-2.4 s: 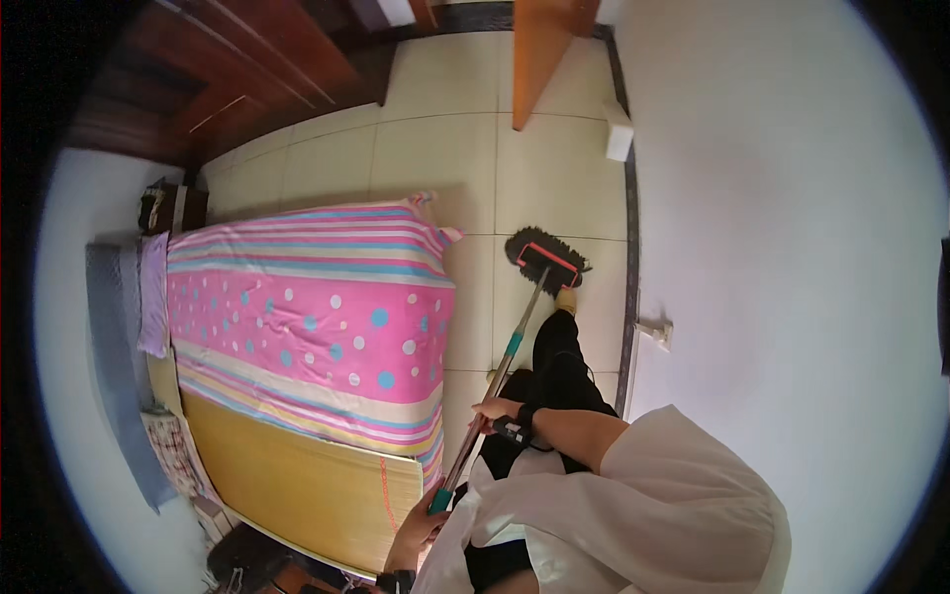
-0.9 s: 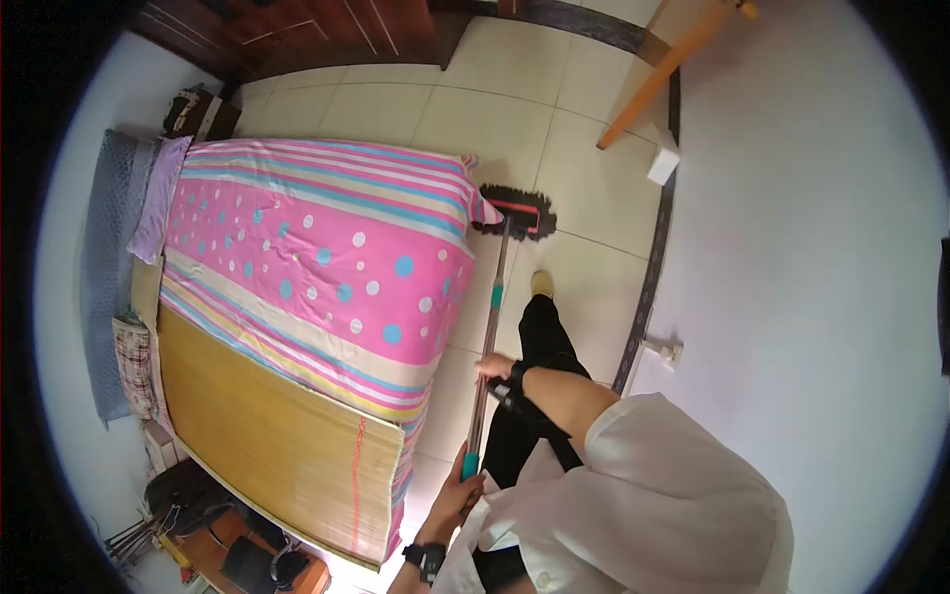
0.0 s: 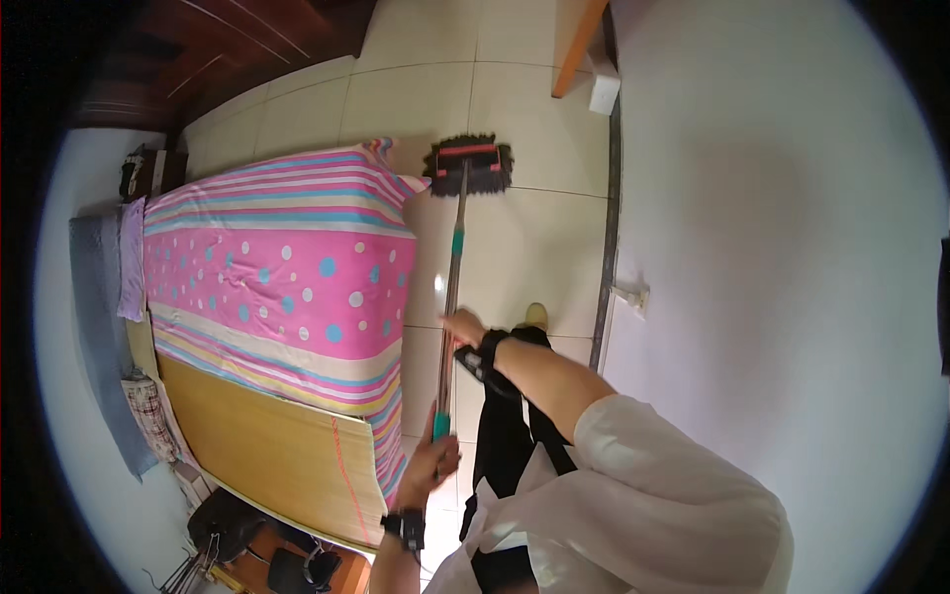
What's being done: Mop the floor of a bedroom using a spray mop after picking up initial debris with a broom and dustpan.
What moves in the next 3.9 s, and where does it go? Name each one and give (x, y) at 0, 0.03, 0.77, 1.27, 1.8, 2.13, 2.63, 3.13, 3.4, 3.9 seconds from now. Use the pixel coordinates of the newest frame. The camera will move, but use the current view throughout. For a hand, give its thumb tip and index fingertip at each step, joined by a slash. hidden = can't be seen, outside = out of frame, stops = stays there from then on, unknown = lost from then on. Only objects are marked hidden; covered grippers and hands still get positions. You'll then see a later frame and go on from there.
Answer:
long-handled mop with teal grips and black-and-red head: (457, 242) (472, 225) (475, 398) (442, 370) (494, 181) (556, 217) (473, 401) (475, 413) (556, 316) (560, 377)
left hand: (455, 454)/(442, 419) (462, 432)/(447, 397) (440, 561)/(429, 530) (437, 547)/(425, 516) (502, 345)/(494, 330) (529, 391)/(518, 353) (408, 535)/(408, 502) (412, 561)/(407, 530) (492, 481)/(488, 447) (501, 523)/(494, 492)
right hand: (437, 329)/(453, 341) (445, 307)/(457, 324) (444, 457)/(453, 472) (426, 441)/(437, 446) (492, 238)/(497, 249) (532, 282)/(535, 288) (448, 439)/(447, 455) (431, 470)/(434, 477) (501, 379)/(506, 372) (512, 424)/(518, 424)

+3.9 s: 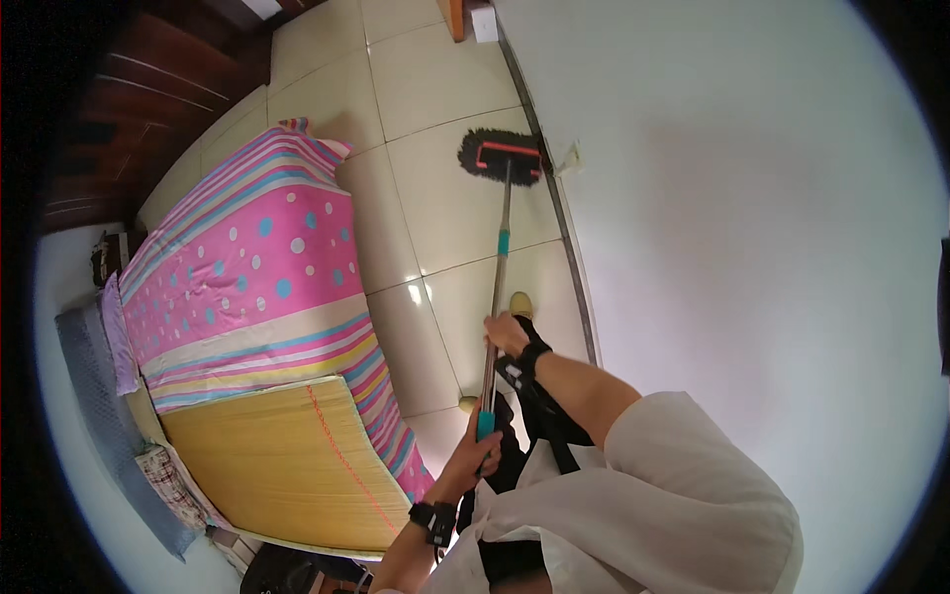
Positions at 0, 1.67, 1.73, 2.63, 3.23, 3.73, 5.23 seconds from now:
long-handled mop with teal grips and black-and-red head: (503, 244) (510, 384) (506, 391) (428, 308) (422, 436) (365, 332) (428, 457)
left hand: (501, 438)/(482, 404) (448, 559)/(445, 530) (444, 563)/(440, 534) (442, 493)/(424, 460) (485, 590)/(465, 569) (456, 493)/(428, 472) outside/(457, 591)
right hand: (482, 329)/(491, 331) (471, 426)/(475, 437) (467, 431)/(470, 441) (434, 367)/(435, 373) (448, 510)/(460, 510) (403, 403)/(411, 403) (459, 521)/(461, 522)

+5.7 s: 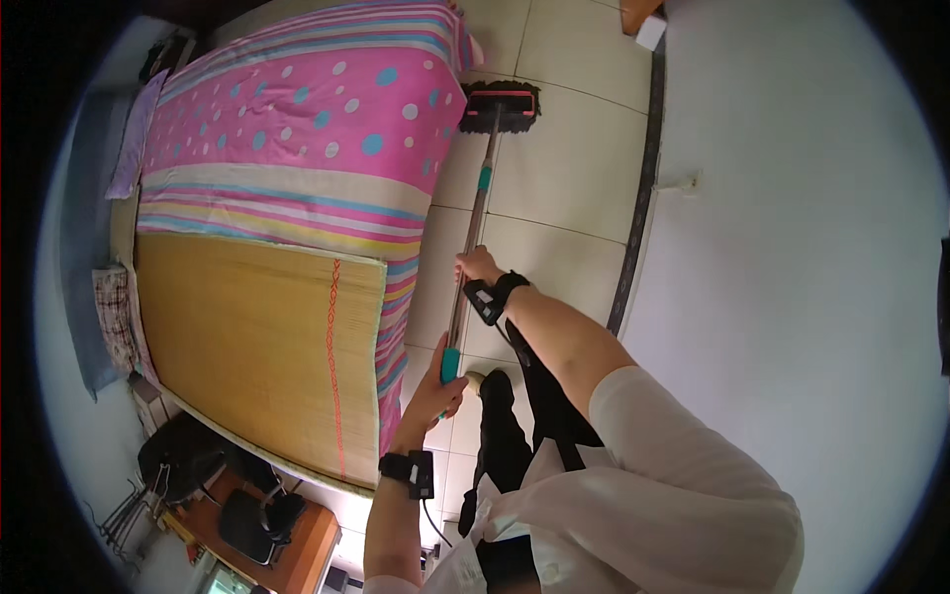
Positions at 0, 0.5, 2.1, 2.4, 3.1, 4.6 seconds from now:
long-handled mop with teal grips and black-and-red head: (484, 180) (497, 317) (562, 354) (473, 436) (514, 364) (506, 472)
left hand: (470, 386)/(449, 339) (439, 499)/(429, 462) (488, 505)/(486, 471) (423, 559)/(421, 536) (479, 518)/(468, 486) (404, 567)/(407, 547)
right hand: (461, 259)/(463, 265) (456, 383)/(458, 391) (502, 407)/(511, 397) (441, 486)/(443, 482) (480, 422)/(486, 428) (435, 498)/(433, 507)

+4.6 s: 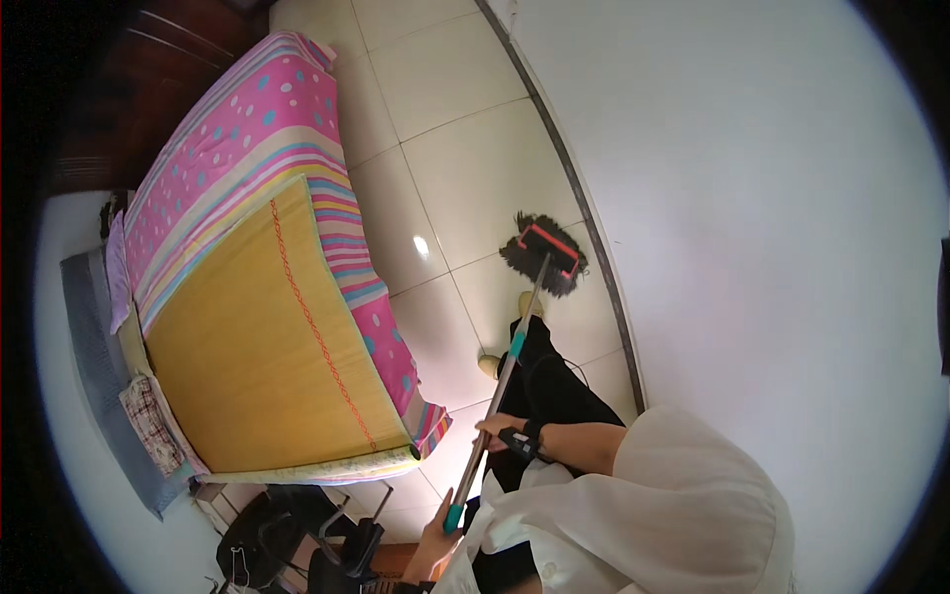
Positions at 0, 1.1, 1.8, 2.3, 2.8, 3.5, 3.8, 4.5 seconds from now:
long-handled mop with teal grips and black-and-red head: (517, 343) (520, 358) (531, 411) (451, 285) (426, 417) (416, 411) (352, 321) (455, 477)
left hand: (460, 530)/(446, 495) (465, 517)/(457, 482) (443, 535)/(450, 504) (472, 458)/(450, 425) (485, 565)/(460, 544) (492, 561)/(469, 542) (426, 456)/(406, 438) outside/(499, 583)
right hand: (470, 431)/(473, 443) (485, 406)/(494, 412) (490, 436)/(492, 439) (460, 341)/(470, 346) (445, 473)/(462, 475) (443, 476)/(457, 475) (389, 376)/(398, 387) (495, 550)/(507, 543)

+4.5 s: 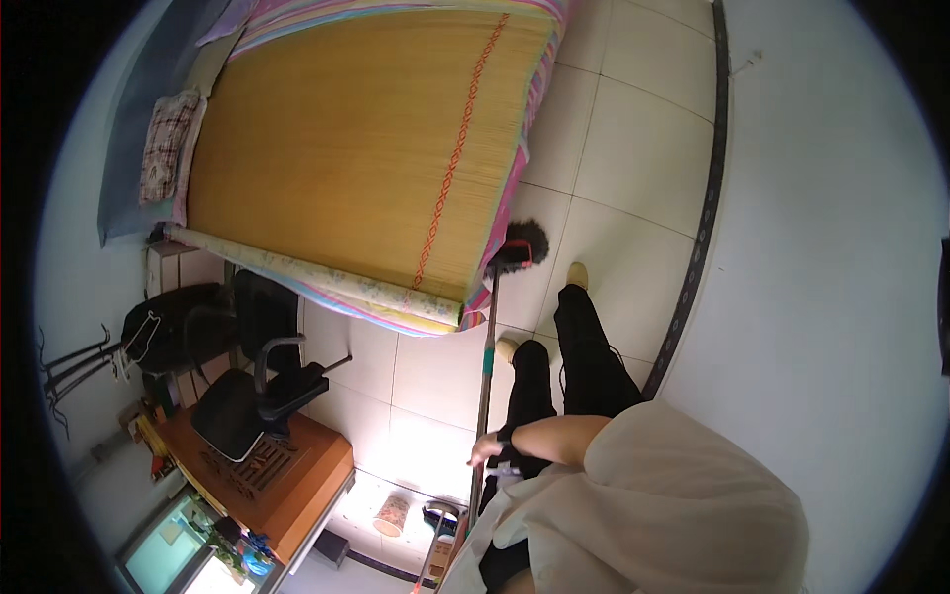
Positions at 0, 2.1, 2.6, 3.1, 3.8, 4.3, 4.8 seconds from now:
long-handled mop with teal grips and black-and-red head: (488, 361) (429, 431) (435, 436) (392, 533) (362, 489) (360, 409) (343, 431)
left hand: (474, 528)/(460, 505) (458, 572)/(435, 548) (451, 560)/(433, 537) outside outside/(389, 582) (402, 537)/(384, 520) (388, 540)/(377, 523)
right hand: (463, 466)/(475, 467) (453, 454)/(459, 459) (468, 426)/(471, 432) (430, 539)/(434, 544) (406, 494)/(409, 498) (407, 416)/(418, 422) (369, 423)/(378, 411)

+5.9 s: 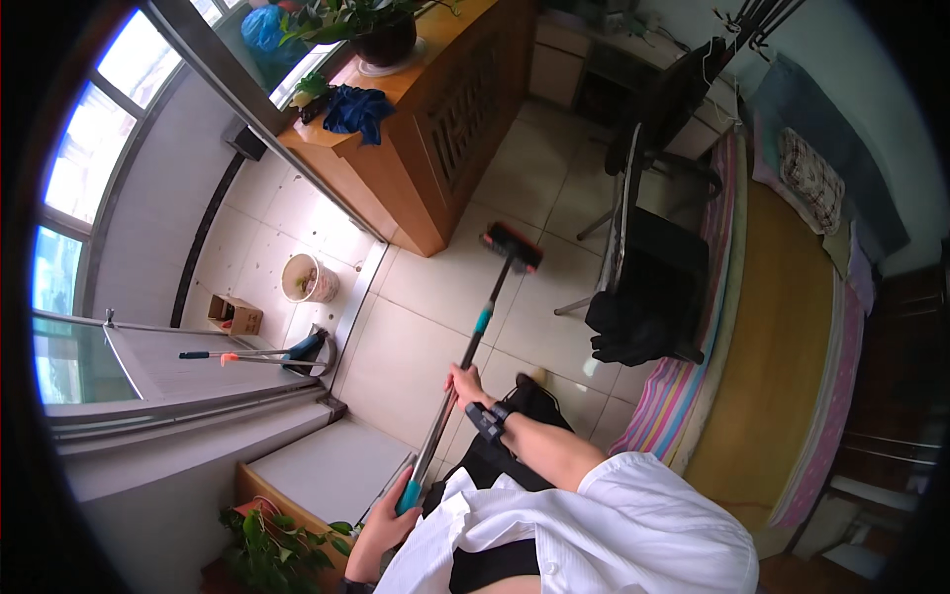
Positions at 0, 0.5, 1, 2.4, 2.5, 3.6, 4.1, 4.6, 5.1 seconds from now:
long-handled mop with teal grips and black-and-red head: (482, 321) (485, 221) (483, 164) (475, 174) (472, 173) (460, 178) (514, 117) (522, 98) (538, 99)
left hand: (418, 511)/(408, 469) (439, 332)/(438, 321) (432, 230)/(441, 230) (407, 207)/(411, 215) (407, 206)/(411, 214) (399, 208)/(407, 220) (466, 133)/(472, 145) (490, 100)/(493, 109) (476, 98)/(476, 111)
right hand: (450, 366)/(452, 377) (452, 291)/(449, 309) (456, 223)/(453, 232) (427, 249)/(426, 258) (429, 245)/(427, 253) (426, 247)/(425, 258) (477, 175)/(479, 181) (486, 160)/(487, 167) (472, 160)/(480, 163)

